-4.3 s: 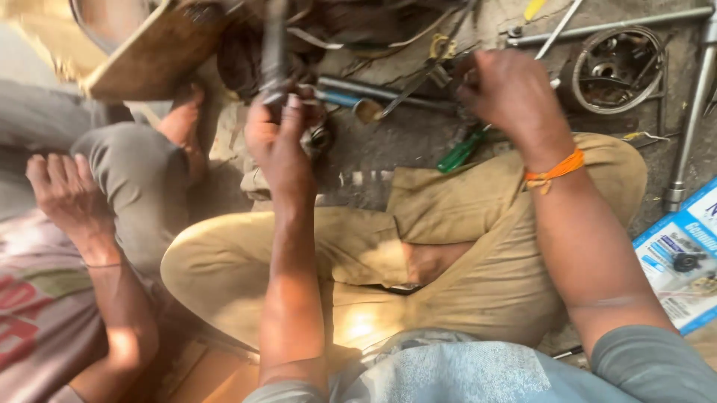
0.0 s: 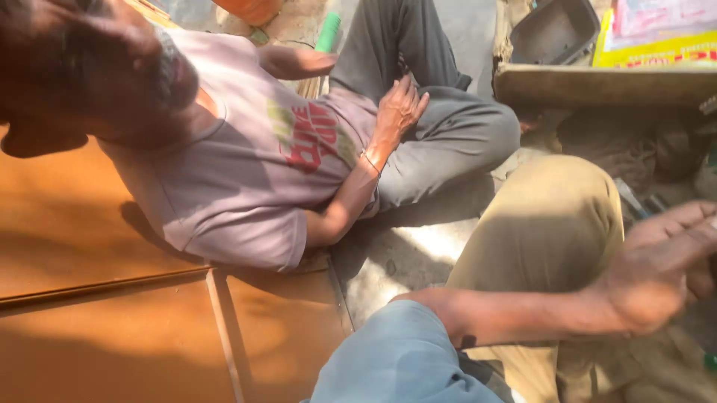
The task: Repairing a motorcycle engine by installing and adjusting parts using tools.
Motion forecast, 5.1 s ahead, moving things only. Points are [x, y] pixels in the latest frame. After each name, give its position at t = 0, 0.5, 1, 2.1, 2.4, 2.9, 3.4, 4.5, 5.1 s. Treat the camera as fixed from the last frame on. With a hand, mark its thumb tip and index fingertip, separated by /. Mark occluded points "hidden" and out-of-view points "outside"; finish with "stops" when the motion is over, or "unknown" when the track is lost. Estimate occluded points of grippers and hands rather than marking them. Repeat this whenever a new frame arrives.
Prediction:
left hand: [706, 231]/outside outside outside outside outside outside outside outside outside

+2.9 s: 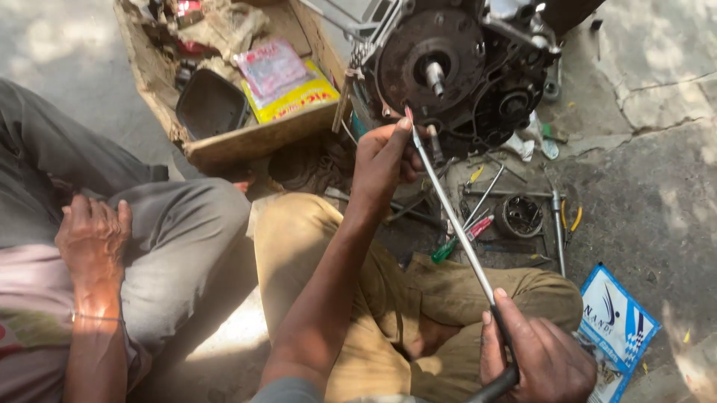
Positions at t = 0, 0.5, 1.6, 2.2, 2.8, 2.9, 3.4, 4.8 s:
long T-handle socket wrench with bit: [464, 241] [460, 238] [457, 239] [485, 258] [565, 228] [565, 218] [571, 212] [568, 192]
left hand: [404, 121]/[427, 136] [396, 122]/[425, 129] [400, 140]/[363, 57] [404, 137]/[385, 84] [469, 67]/[491, 36] [479, 65]/[495, 35] [488, 64]/[492, 47] outside
right hand: [492, 313]/[504, 290] [502, 324]/[483, 289] [500, 335]/[489, 281] [532, 371]/[527, 324] [616, 352]/[618, 322] [618, 342]/[619, 308] [620, 322]/[630, 291] [612, 300]/[626, 251]

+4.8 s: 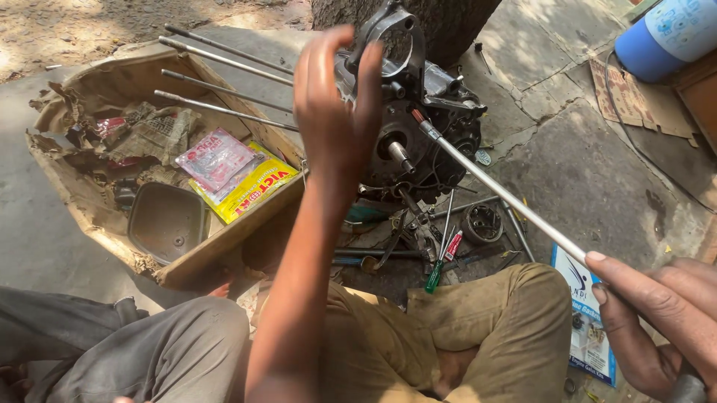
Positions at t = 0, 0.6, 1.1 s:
long T-handle socket wrench with bit: [529, 213] [534, 227] hidden
left hand: [372, 47]/[346, 29] [427, 14]/[386, 58] [429, 13]/[381, 67]
right hand: [599, 292]/[595, 252] [610, 313]/[618, 277] unknown

